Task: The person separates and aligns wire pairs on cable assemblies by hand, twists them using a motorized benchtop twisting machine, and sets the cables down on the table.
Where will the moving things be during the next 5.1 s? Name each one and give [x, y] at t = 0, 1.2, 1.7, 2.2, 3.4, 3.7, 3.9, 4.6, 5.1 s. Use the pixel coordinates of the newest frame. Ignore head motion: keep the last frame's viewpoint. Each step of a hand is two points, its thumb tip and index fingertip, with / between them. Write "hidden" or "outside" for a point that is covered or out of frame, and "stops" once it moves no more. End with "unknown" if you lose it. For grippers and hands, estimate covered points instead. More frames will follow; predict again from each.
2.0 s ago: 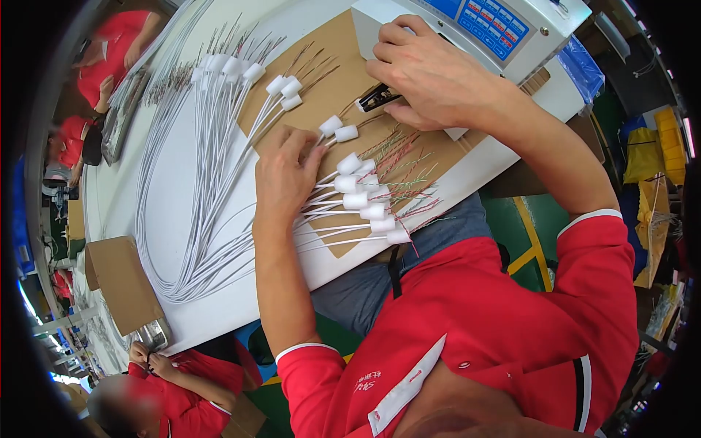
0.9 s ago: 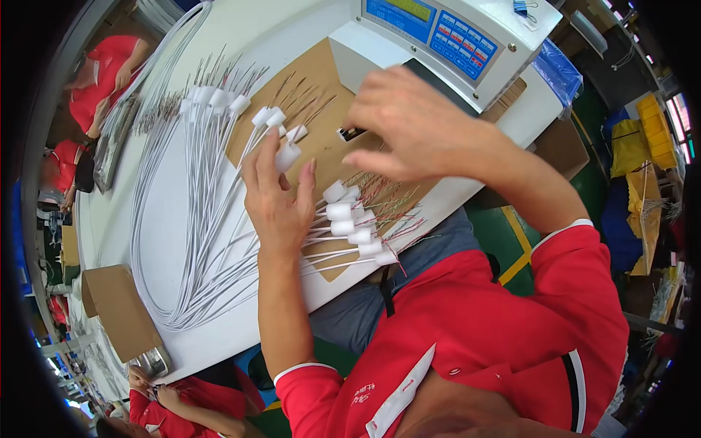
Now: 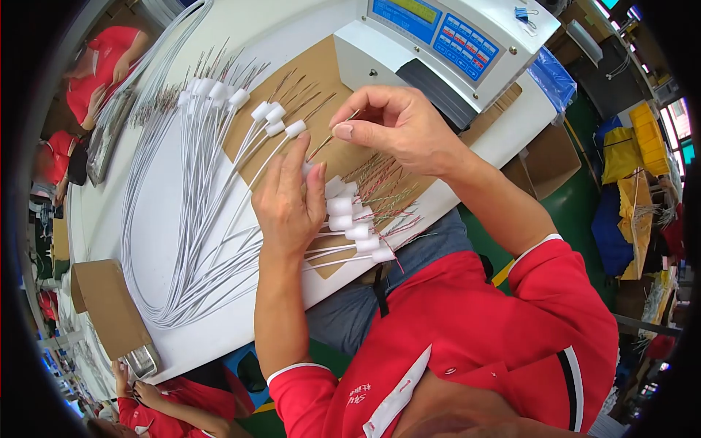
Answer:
white cable with foam sleeve and colored wires: [307, 171] [299, 181] [297, 179] [294, 177] [296, 169] [295, 169] [298, 168] [289, 157] [297, 160]
left hand: [313, 164]/[305, 135] [320, 165]/[316, 162] [313, 157]/[309, 155] [316, 155]/[315, 151] [316, 145]/[314, 144] [317, 146]/[313, 146] [320, 146]/[318, 147] [311, 138]/[310, 137] [319, 136]/[320, 139]
right hand: [341, 134]/[334, 129] [311, 167]/[298, 139] [345, 107]/[341, 84] [381, 106]/[375, 102] [373, 97]/[363, 86] [365, 97]/[363, 82] [365, 94]/[362, 84] [380, 116]/[374, 99] [376, 108]/[376, 103]

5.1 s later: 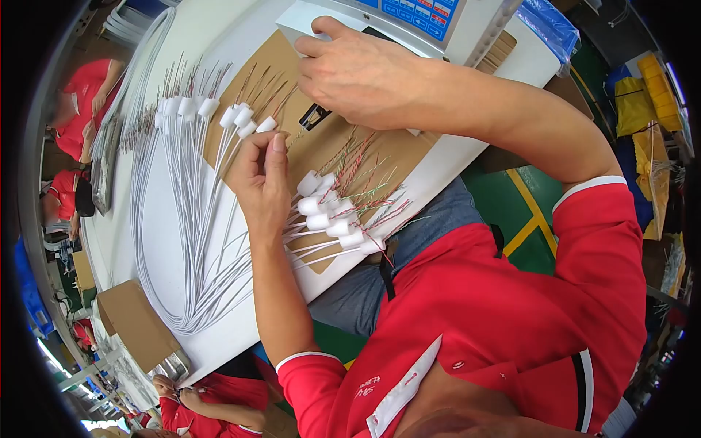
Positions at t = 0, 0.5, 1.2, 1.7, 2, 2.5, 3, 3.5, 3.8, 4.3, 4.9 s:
white cable with foam sleeve and colored wires: [263, 166] [275, 177] [277, 175] [276, 174] [274, 175] [277, 171] [273, 169] [284, 172] [295, 183] [309, 190] [323, 203]
left hand: [279, 137]/[283, 139] [291, 148]/[290, 143] [294, 147]/[293, 141] [292, 147]/[291, 141] [290, 146]/[289, 140] [294, 145]/[291, 140] [297, 159]/[284, 146] [295, 183]/[288, 171] [277, 188]/[279, 171] [288, 186]/[293, 184] [246, 164]/[236, 162]
right hand: [335, 93]/[335, 87] [337, 93]/[337, 89] [336, 93]/[336, 90] [321, 85]/[313, 73] [312, 85]/[309, 69] [311, 85]/[310, 69] [324, 105]/[315, 79] [334, 95]/[326, 79] [332, 95]/[327, 82] [342, 259]/[304, 246] outside/[320, 415]

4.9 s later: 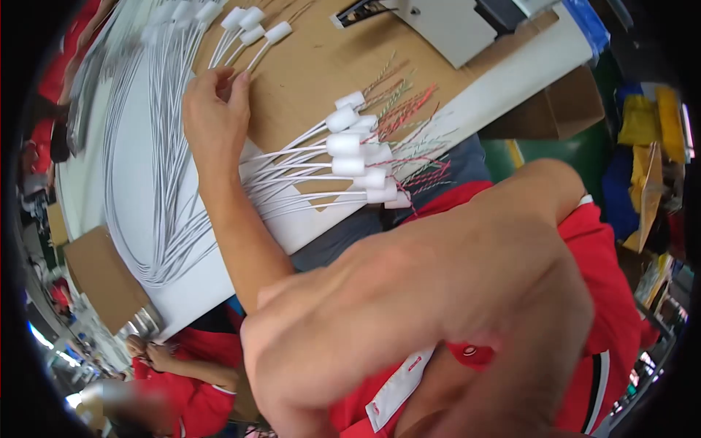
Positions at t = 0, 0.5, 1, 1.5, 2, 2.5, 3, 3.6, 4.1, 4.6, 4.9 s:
white cable with foam sleeve and colored wires: [278, 32] [275, 35] [275, 34] [275, 34] [251, 33] [297, 76] [290, 73] [288, 75] [283, 77] [280, 76] [274, 82]
left hand: [242, 74]/[228, 73] [253, 77]/[237, 76] [252, 77]/[237, 77] [254, 76]/[239, 73] [229, 73]/[208, 38] [305, 71]/[290, 31] [304, 70]/[283, 25] [298, 68]/[277, 28] [291, 69]/[272, 29] [292, 64]/[275, 30] [284, 71]/[277, 46]
right hand: outside/[361, 430] outside/[407, 435] outside/[413, 427] outside/[399, 425] [349, 145]/[361, 146] [361, 39]/[368, 23] [372, 9]/outside [334, 40]/outside [320, 37]/outside [336, 15]/outside [338, 11]/outside

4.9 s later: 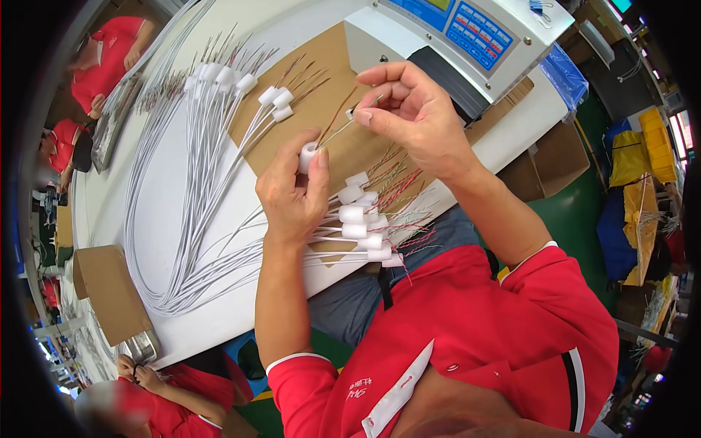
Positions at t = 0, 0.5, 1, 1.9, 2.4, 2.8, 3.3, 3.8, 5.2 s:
white cable with foam sleeve and colored wires: [308, 157] [307, 168] [315, 174] [308, 161] [310, 157] [309, 159] [312, 158] [300, 142] [315, 163]
left hand: [318, 150]/[314, 130] [327, 156]/[322, 144] [329, 151]/[332, 139] [327, 138]/[328, 131] [330, 136]/[329, 128] [332, 138]/[330, 130] [334, 136]/[333, 128] [316, 129]/[316, 124] [337, 136]/[340, 129]
right hand: [360, 113]/[361, 80] [355, 131]/[349, 105] [367, 133]/[358, 119] [390, 96]/[390, 93] [389, 97]/[388, 93] [381, 82]/[377, 63] [375, 81]/[371, 62] [377, 104]/[376, 74] [388, 94]/[388, 93]

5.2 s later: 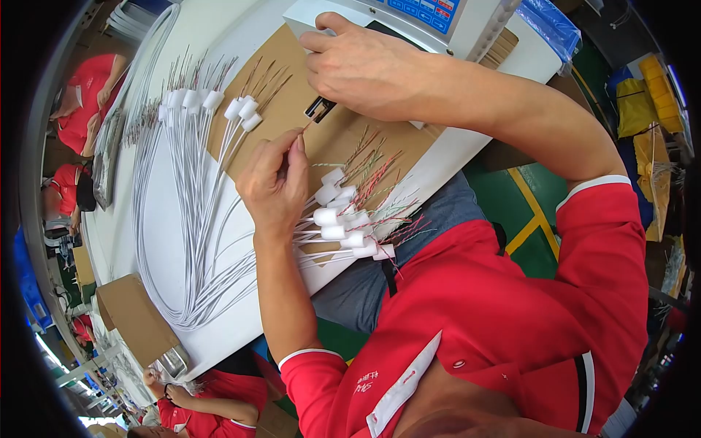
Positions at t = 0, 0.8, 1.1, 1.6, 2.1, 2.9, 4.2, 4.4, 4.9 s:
white cable with foam sleeve and colored wires: [282, 172] [286, 163] [283, 162] [287, 160] [290, 163] [332, 199] stops
bunch of white cables with foam sleeves: [243, 112] [243, 112] [243, 112] [243, 112] [243, 112] [243, 112] [248, 113] [257, 117] [255, 119]
white cable with foam sleeve and colored wires: hidden hidden hidden hidden hidden hidden [256, 116] [268, 121] [267, 125]
left hand: [297, 141]/[298, 133] [300, 133]/[299, 126] [298, 135]/[297, 129] [304, 133]/[300, 128] [302, 166]/[293, 156] [257, 162]/[251, 158] [227, 161]/[222, 159] [239, 156]/[233, 155] [241, 158]/[233, 157]
right hand: [343, 83]/[344, 82] [342, 85]/[341, 80] [342, 79]/[338, 69] [331, 99]/[319, 62] [342, 107]/[322, 75] [351, 88]/[332, 73] [333, 97]/[315, 74] [340, 99]/[316, 76] [340, 98]/[313, 75]

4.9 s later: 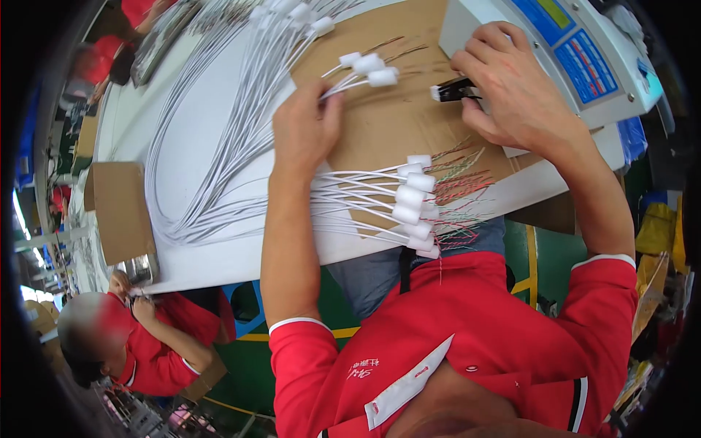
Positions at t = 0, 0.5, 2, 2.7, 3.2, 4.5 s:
white cable with foam sleeve and colored wires: [382, 78] [381, 75] [399, 119] [399, 130] [397, 127] [373, 130]
left hand: [338, 94]/[329, 89] [340, 93]/[329, 90] [390, 114]/[409, 65] [409, 122]/[410, 91] [401, 118]/[403, 88] [398, 117]/[403, 117]
right hand: [477, 97]/[466, 63] [476, 96]/[463, 61] [457, 124]/[460, 81] [472, 114]/[466, 92] [471, 111]/[467, 86] [434, 114]/[426, 80]

